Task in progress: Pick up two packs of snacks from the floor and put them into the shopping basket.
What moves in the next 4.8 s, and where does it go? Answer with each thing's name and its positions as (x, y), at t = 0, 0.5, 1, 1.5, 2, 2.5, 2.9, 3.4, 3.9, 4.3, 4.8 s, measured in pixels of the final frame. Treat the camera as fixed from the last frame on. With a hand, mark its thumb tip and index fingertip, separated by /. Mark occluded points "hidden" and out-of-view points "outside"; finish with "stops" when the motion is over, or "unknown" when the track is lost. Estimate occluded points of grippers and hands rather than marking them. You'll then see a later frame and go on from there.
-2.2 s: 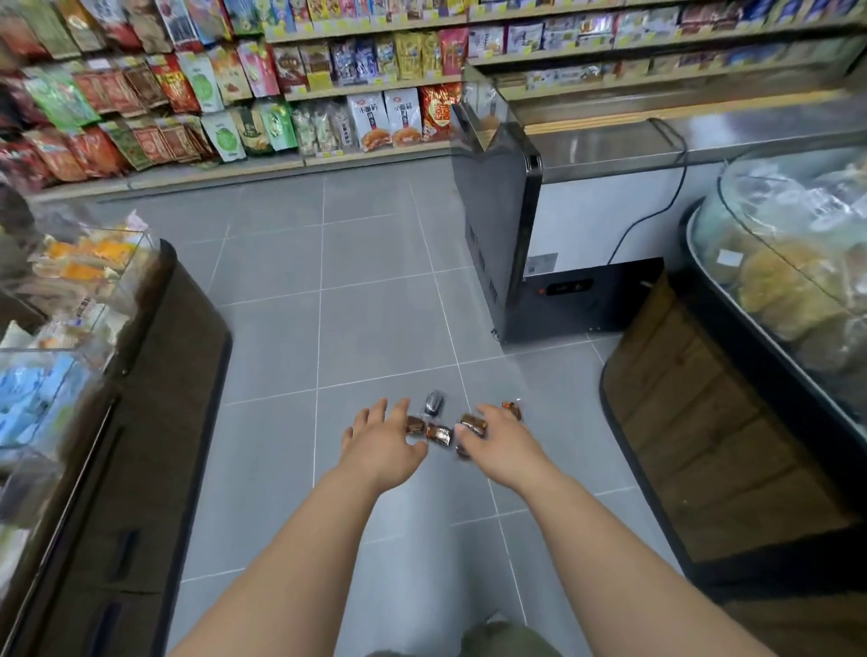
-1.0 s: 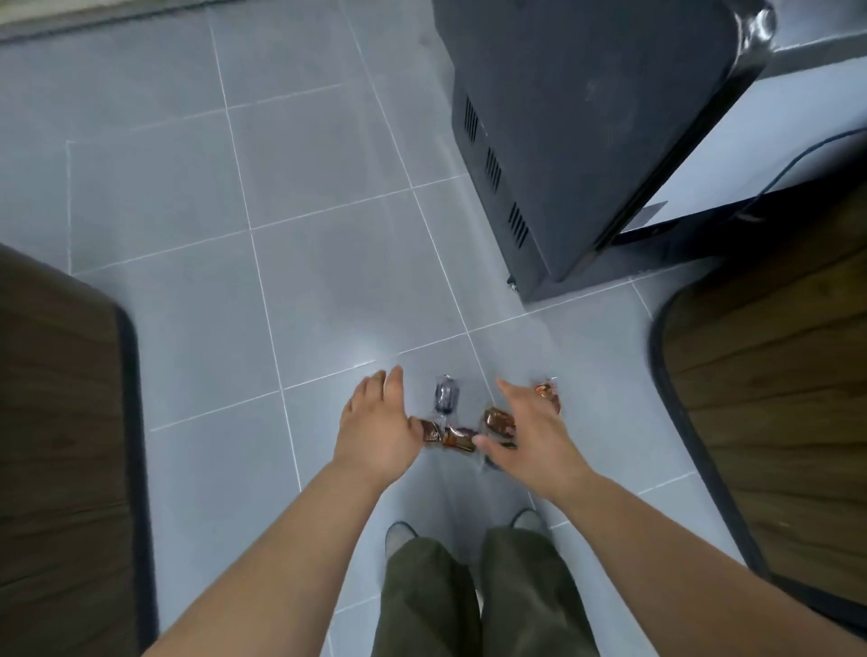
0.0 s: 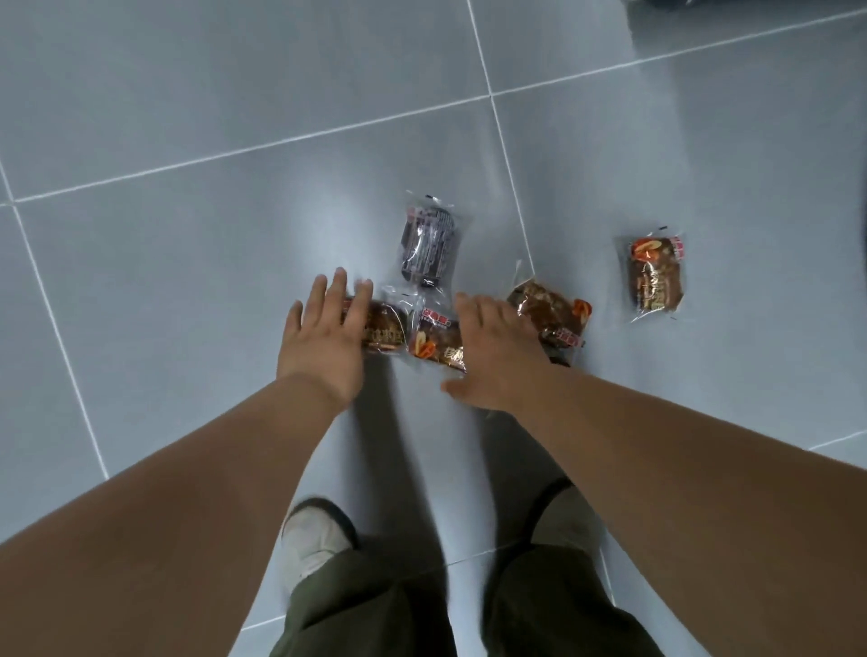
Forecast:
brown snack pack in clear wrapper: (378, 326) (370, 340) (315, 217) hidden hidden hidden hidden hidden hidden hidden hidden
brown snack pack with orange logo: (442, 340) (445, 347) (527, 215) hidden hidden hidden hidden hidden hidden hidden hidden
left hand: (341, 351)/(361, 270) (358, 368)/(334, 335) (378, 280)/(264, 246) unknown
right hand: (437, 379)/(456, 284) (461, 364)/(461, 320) (516, 283)/(606, 165) unknown

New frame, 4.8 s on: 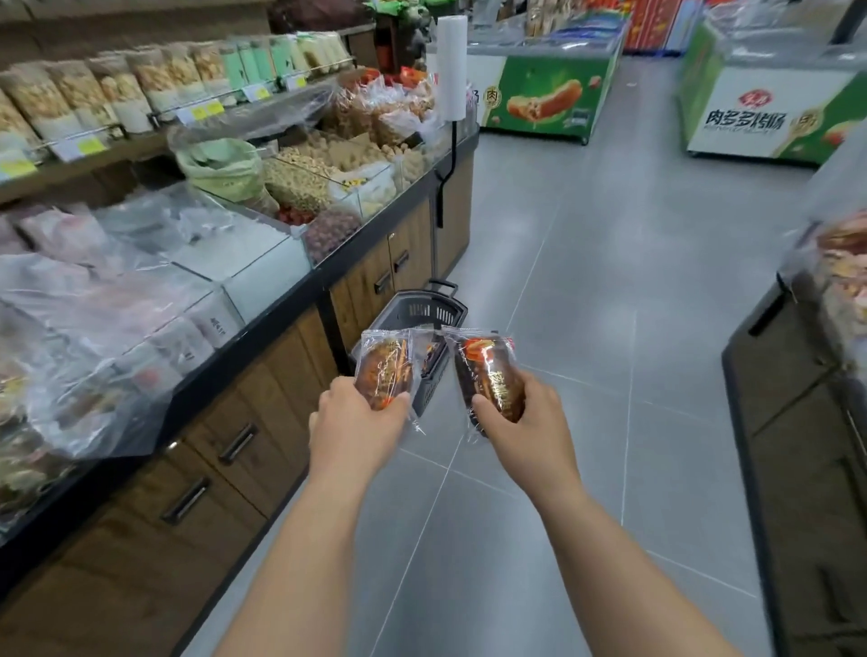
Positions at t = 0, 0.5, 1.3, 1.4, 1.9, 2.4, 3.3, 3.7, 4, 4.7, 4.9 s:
brown snack pack in clear wrapper: (385, 371) (416, 280) (421, 213) (414, 208) (402, 199) (403, 198) (414, 323) (419, 339) hidden hidden hidden
brown snack pack with orange logo: (489, 378) (497, 263) (465, 186) (455, 178) (433, 178) (427, 182) (425, 311) (428, 326) (423, 304) hidden hidden
left hand: (403, 387)/(367, 387) (432, 286)/(400, 292) (432, 218)/(413, 225) (426, 212)/(407, 219) (413, 200)/(395, 210) (414, 198)/(402, 209) (423, 320)/(414, 333) (428, 335)/(417, 348) (407, 309)/(400, 316) (384, 197)/(384, 203) (388, 182)/(388, 189)
right hand: (476, 394)/(489, 372) (487, 278)/(501, 265) (460, 200)/(464, 197) (450, 192)/(455, 187) (430, 190)/(432, 191) (426, 190)/(423, 192) (427, 315)/(426, 310) (431, 326)/(427, 327) (416, 295)/(411, 295) (392, 188)/(381, 192) (402, 176)/(389, 181)

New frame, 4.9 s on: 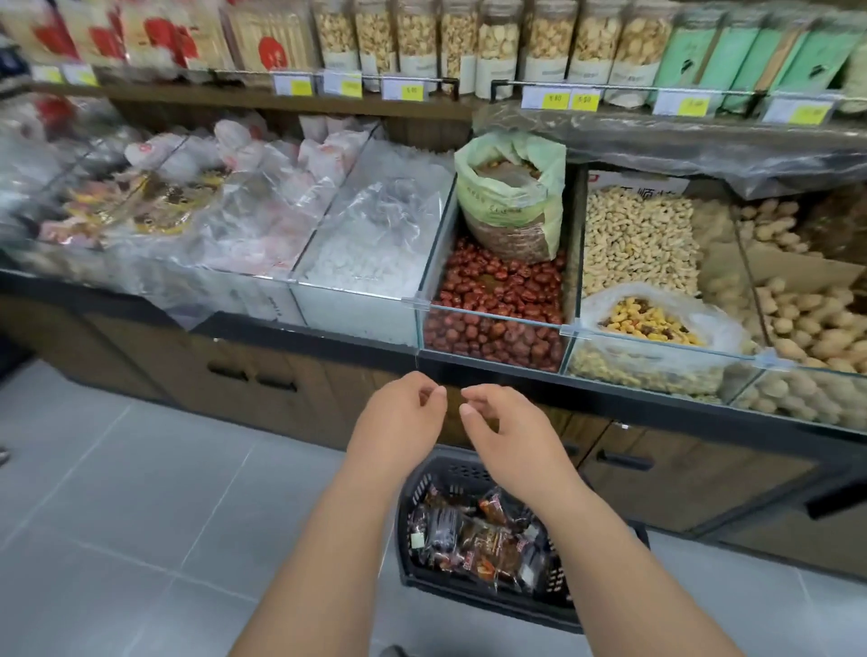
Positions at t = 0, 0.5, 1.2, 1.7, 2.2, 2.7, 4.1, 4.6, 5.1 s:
left hand: (438, 381)/(441, 387) (288, 485)/(294, 489) outside outside outside outside outside outside outside
right hand: (464, 401)/(458, 379) (371, 472)/(359, 443) outside outside outside outside outside outside outside

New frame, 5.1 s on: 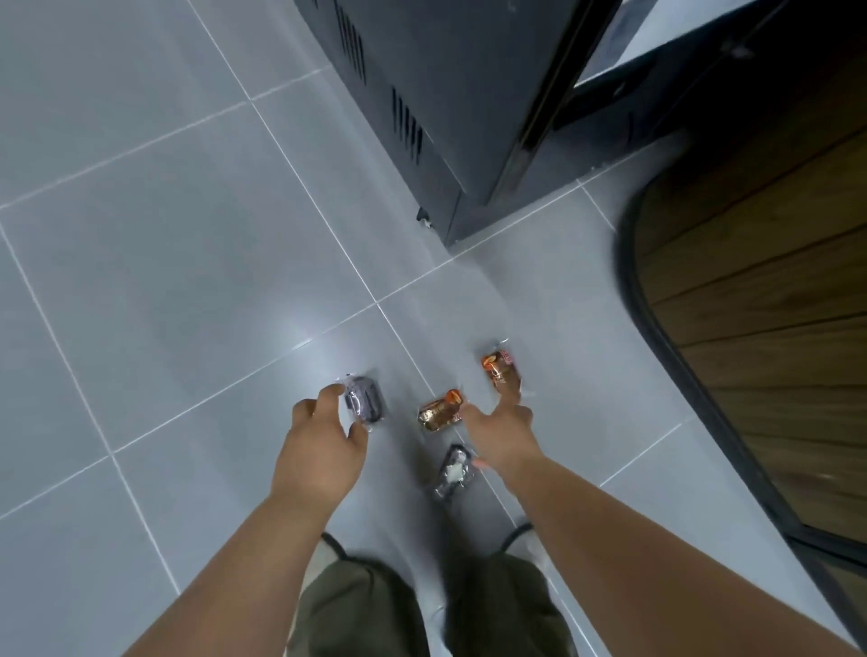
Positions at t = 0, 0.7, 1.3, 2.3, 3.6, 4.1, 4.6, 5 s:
dark snack pack with white printed text: (363, 400) (365, 391) (363, 375) hidden hidden hidden hidden hidden
brown snack pack with orange logo: (440, 410) (441, 408) (446, 372) hidden hidden hidden hidden hidden
left hand: (355, 420)/(342, 384) (392, 404)/(370, 379) (381, 399)/(336, 359) unknown
right hand: (466, 403)/(497, 380) (422, 392)/(464, 400) (422, 385)/(460, 358) unknown

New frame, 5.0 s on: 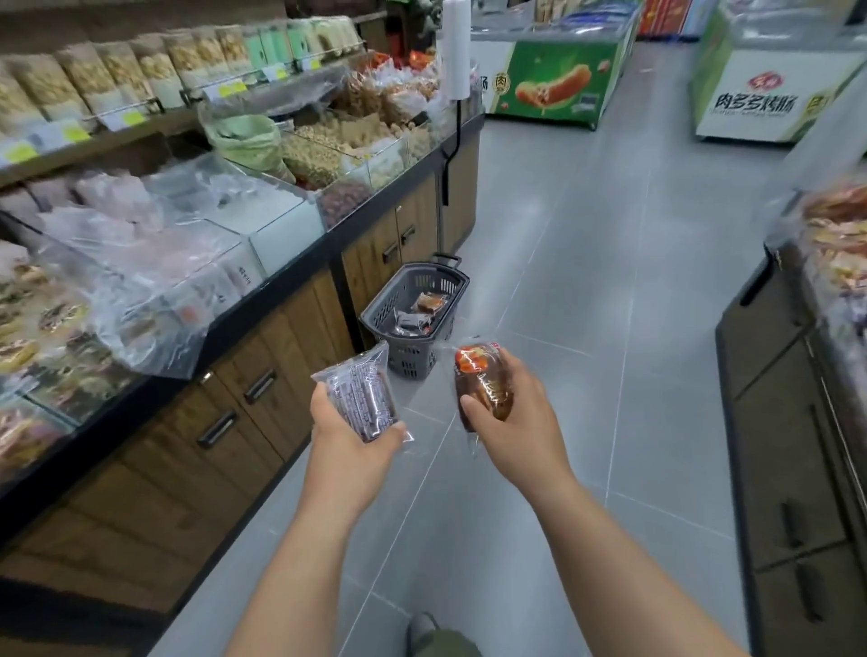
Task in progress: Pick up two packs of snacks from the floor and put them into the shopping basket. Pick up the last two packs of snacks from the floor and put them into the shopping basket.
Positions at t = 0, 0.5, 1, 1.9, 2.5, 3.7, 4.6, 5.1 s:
dark snack pack with white printed text: (362, 397) (387, 251) (429, 191) (391, 190) (397, 245) (408, 251) hidden hidden
brown snack pack with orange logo: (482, 381) (470, 246) (487, 172) (425, 171) (414, 224) (425, 288) (425, 288) hidden
left hand: (404, 419)/(327, 368) (413, 276)/(361, 242) (449, 209)/(403, 193) (409, 200)/(373, 195) (415, 246)/(383, 246) (384, 238)/(374, 241) (379, 170)/(368, 179) (379, 256)/(366, 275)
right hand: (464, 395)/(493, 342) (460, 260)/(480, 229) (480, 186)/(488, 166) (422, 185)/(423, 174) (415, 233)/(411, 227) (402, 229)/(399, 228) (378, 150)/(364, 159) (372, 233)/(348, 246)

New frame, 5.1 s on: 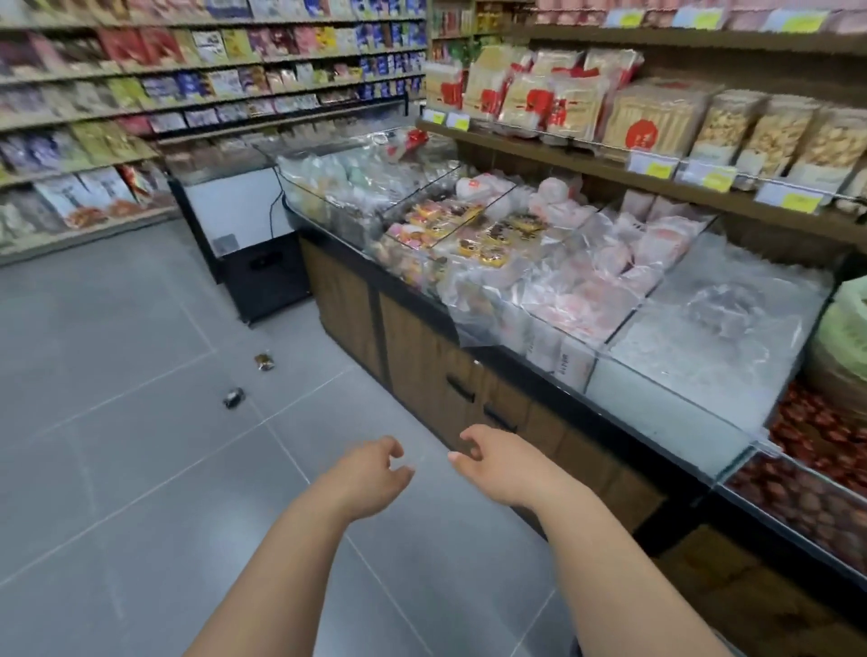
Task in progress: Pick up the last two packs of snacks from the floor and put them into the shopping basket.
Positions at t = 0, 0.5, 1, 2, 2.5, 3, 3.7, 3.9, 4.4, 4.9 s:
dark snack pack with white label: (234, 397) (234, 397) (234, 397) (234, 397) (234, 397) (234, 397) (234, 397) (239, 399) (210, 364) (169, 279)
brown snack pack with orange logo: (264, 362) (264, 362) (264, 362) (264, 362) (264, 362) (264, 362) (262, 361) (266, 365) (251, 355) (206, 274)
left hand: (411, 459)/(400, 444) (208, 433)/(195, 419) (174, 351)/(159, 347) (150, 271)/(142, 267) (174, 258)/(161, 258) (193, 310)/(183, 304) (235, 393)/(232, 382) (241, 406)/(237, 397) (214, 365)/(200, 360) (174, 277)/(158, 276)
right hand: (447, 449)/(460, 427) (246, 415)/(268, 391) (211, 333)/(224, 325) (183, 255)/(194, 254) (207, 237)/(216, 238) (216, 290)/(220, 285) (250, 360)/(254, 353) (253, 369)/(256, 358) (245, 347)/(240, 346) (204, 271)/(193, 261)

